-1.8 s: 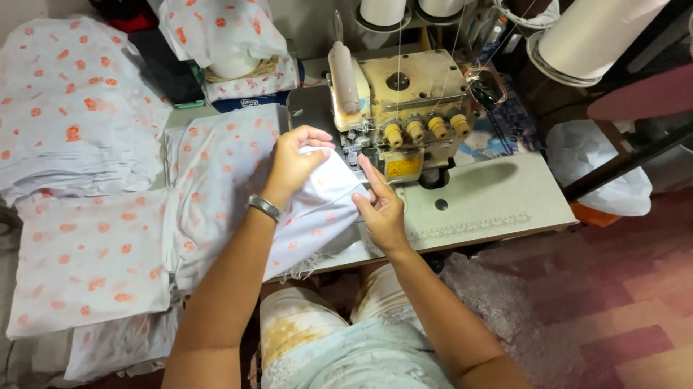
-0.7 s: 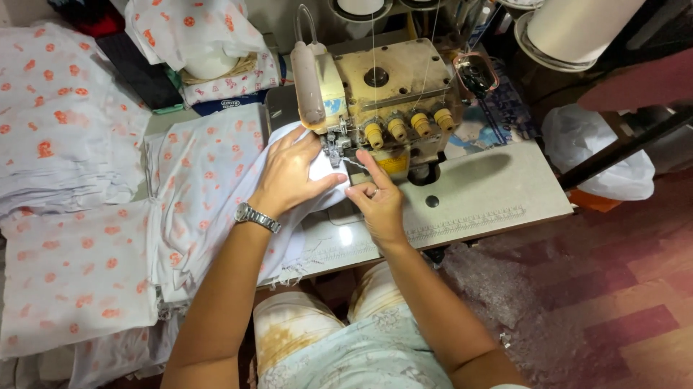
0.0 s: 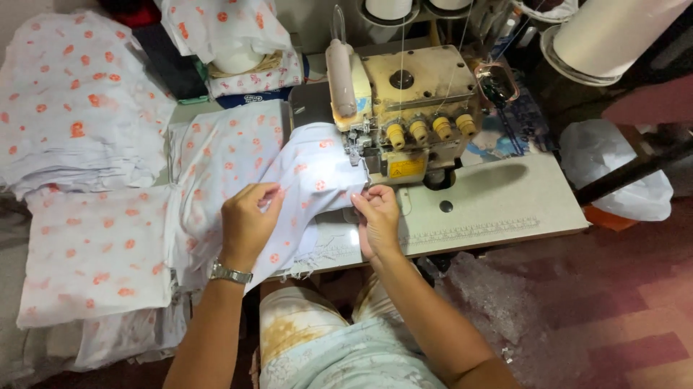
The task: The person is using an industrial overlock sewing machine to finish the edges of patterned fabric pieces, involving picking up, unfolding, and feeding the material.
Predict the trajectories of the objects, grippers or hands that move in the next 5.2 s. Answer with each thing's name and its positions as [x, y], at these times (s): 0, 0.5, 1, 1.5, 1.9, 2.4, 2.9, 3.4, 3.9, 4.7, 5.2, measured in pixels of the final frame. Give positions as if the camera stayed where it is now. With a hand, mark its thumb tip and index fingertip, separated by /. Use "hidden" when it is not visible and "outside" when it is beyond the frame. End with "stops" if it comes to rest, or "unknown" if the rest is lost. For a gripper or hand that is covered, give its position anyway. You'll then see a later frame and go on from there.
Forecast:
white fabric piece with orange print: [301, 189] [286, 193] [257, 204] [240, 201] [253, 200] [251, 206] [260, 207] [267, 211] [272, 214] [272, 213] [274, 207]
left hand: [281, 194]/[278, 187] [244, 167]/[248, 165] [149, 231]/[155, 210] [140, 179]/[141, 142] [165, 188]/[169, 171] [195, 182]/[186, 176] [202, 198]/[201, 183] [210, 205]/[207, 193] [223, 215]/[217, 199] [250, 212]/[236, 178] [234, 192]/[230, 171]
right hand: [353, 194]/[372, 190] [347, 199]/[356, 202] [346, 203]/[350, 200] [350, 223]/[358, 232] [346, 232]/[345, 235] [348, 234]/[344, 236] [347, 230]/[348, 232] [349, 220]/[352, 226] [350, 213]/[353, 219] [350, 208]/[354, 211] [351, 211]/[354, 212]

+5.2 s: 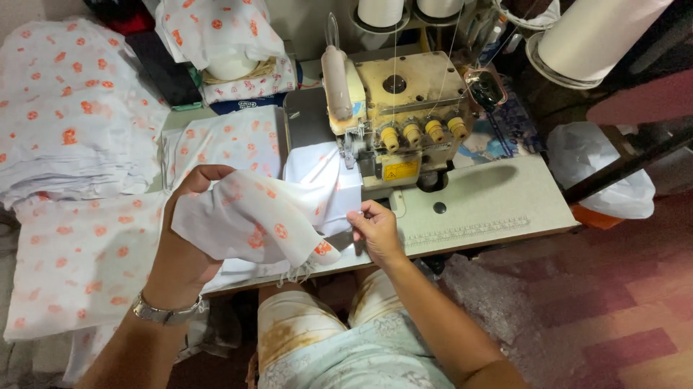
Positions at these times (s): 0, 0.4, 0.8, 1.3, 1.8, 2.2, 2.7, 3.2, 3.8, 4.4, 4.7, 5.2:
white fabric piece with orange print: [273, 211] [273, 210] [278, 209] [278, 206] [277, 204] [282, 206] [285, 203] stops
left hand: [235, 195]/[230, 175] [221, 203]/[222, 172] [227, 228]/[232, 194] [232, 224]/[230, 199] [225, 207]/[227, 200] [219, 208]/[222, 196] [221, 205]/[219, 188] [235, 213]/[227, 195] [240, 217]/[233, 203] [241, 211]/[233, 209] [246, 211]/[238, 212] [253, 212]/[246, 212]

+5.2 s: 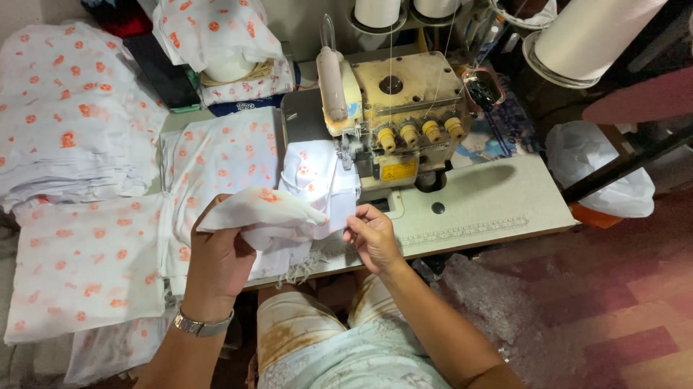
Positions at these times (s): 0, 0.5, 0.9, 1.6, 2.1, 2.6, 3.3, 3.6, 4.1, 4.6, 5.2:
white fabric piece with orange print: [286, 205] [285, 206] [287, 206] [287, 206] [287, 205] [286, 206] [281, 200] [277, 198] [275, 195] [272, 206] [306, 261]
left hand: [250, 215]/[243, 215] [245, 220]/[239, 217] [244, 218]/[239, 214] [245, 217]/[239, 216] [241, 216]/[236, 218] [239, 219]/[234, 220] [234, 223]/[224, 215] [233, 224]/[217, 211] [242, 232]/[216, 216] [225, 270]/[234, 232] [272, 349]/[308, 330]
right hand: [349, 215]/[349, 214] [353, 217]/[370, 182] [358, 218]/[355, 218] [357, 218]/[356, 218] [355, 212]/[353, 213] [348, 212]/[348, 212] [327, 224]/[327, 194] [319, 220]/[321, 184] [318, 201]/[318, 169] [307, 201]/[310, 172] [324, 215]/[320, 188]

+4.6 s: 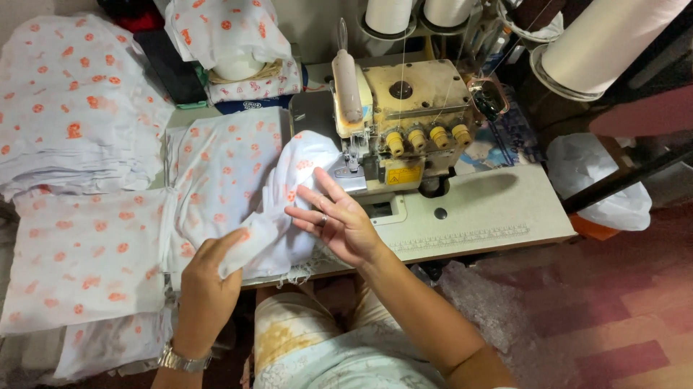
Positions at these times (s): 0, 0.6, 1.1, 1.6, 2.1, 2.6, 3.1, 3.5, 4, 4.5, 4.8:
white fabric piece with orange print: [281, 205] [314, 261] [370, 251] [372, 245] [330, 286] [250, 282] [222, 349] outside outside outside [4, 247]
left hand: [231, 267]/[242, 230] [277, 348]/[314, 330] [362, 317]/[385, 300] [355, 245]/[341, 193] [298, 289]/[282, 293] [148, 315]/[145, 299] outside outside outside outside outside/[6, 341]
right hand: [317, 201]/[319, 173] [332, 216]/[329, 189] [379, 176]/[375, 171] [372, 206]/[377, 187] [370, 310]/[382, 306] [348, 232]/[347, 226] [341, 269]/[347, 271] [213, 313]/[219, 309] [128, 297]/[146, 296] outside [132, 168]/[99, 168]

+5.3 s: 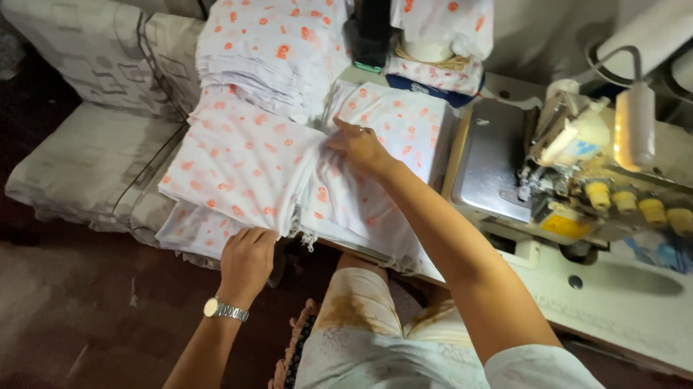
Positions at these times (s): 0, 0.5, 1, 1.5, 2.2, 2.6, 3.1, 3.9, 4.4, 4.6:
white fabric piece with orange print: [374, 189] [380, 165] [389, 159] [412, 165] [493, 249] [438, 220] [448, 215] [451, 211] [463, 217] [458, 220]
left hand: [273, 238]/[276, 233] [346, 246]/[351, 244] [381, 218]/[382, 210] [400, 211]/[390, 212] [512, 100]/[512, 98] [502, 161]/[500, 161] [525, 211]/[531, 204] [542, 234]/[535, 196] [549, 218]/[544, 160] [547, 216]/[543, 160]
right hand: [343, 147]/[328, 144] [371, 222]/[372, 220] [393, 205]/[390, 206] [488, 160]/[472, 170] [594, 327]/[599, 333] [487, 247]/[497, 226] [532, 233]/[561, 208] [548, 231]/[578, 209] [527, 231]/[563, 208] [525, 230]/[560, 209]

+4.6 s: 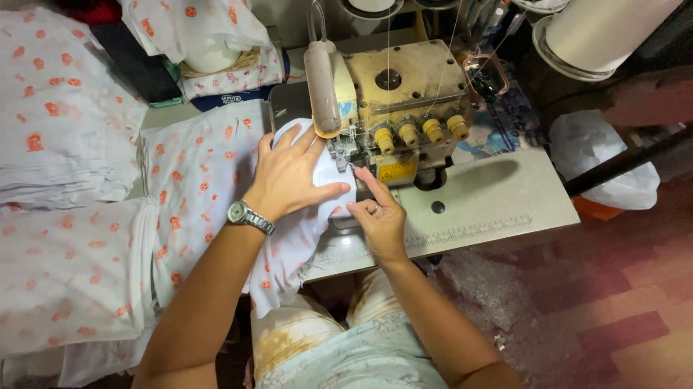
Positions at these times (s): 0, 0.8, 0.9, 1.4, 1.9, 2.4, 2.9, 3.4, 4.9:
white fabric piece with orange print: [298, 221] [291, 229] [290, 230] [287, 220] [269, 220] [246, 219] [221, 216] [231, 216] [253, 221]
left hand: [350, 186]/[328, 132] [344, 188]/[325, 136] [344, 188]/[324, 138] [266, 190]/[266, 184] [242, 201]/[241, 197] [114, 248]/[132, 229] [122, 156]/[132, 143] [124, 229]/[132, 187] [155, 212]/[168, 204]
right hand: [349, 204]/[367, 169] [333, 213]/[340, 211] [334, 213]/[344, 215] [340, 207]/[351, 209] [340, 208]/[350, 214] [341, 209]/[349, 209] [343, 217]/[349, 221] [342, 238]/[340, 240] [341, 234]/[344, 240]

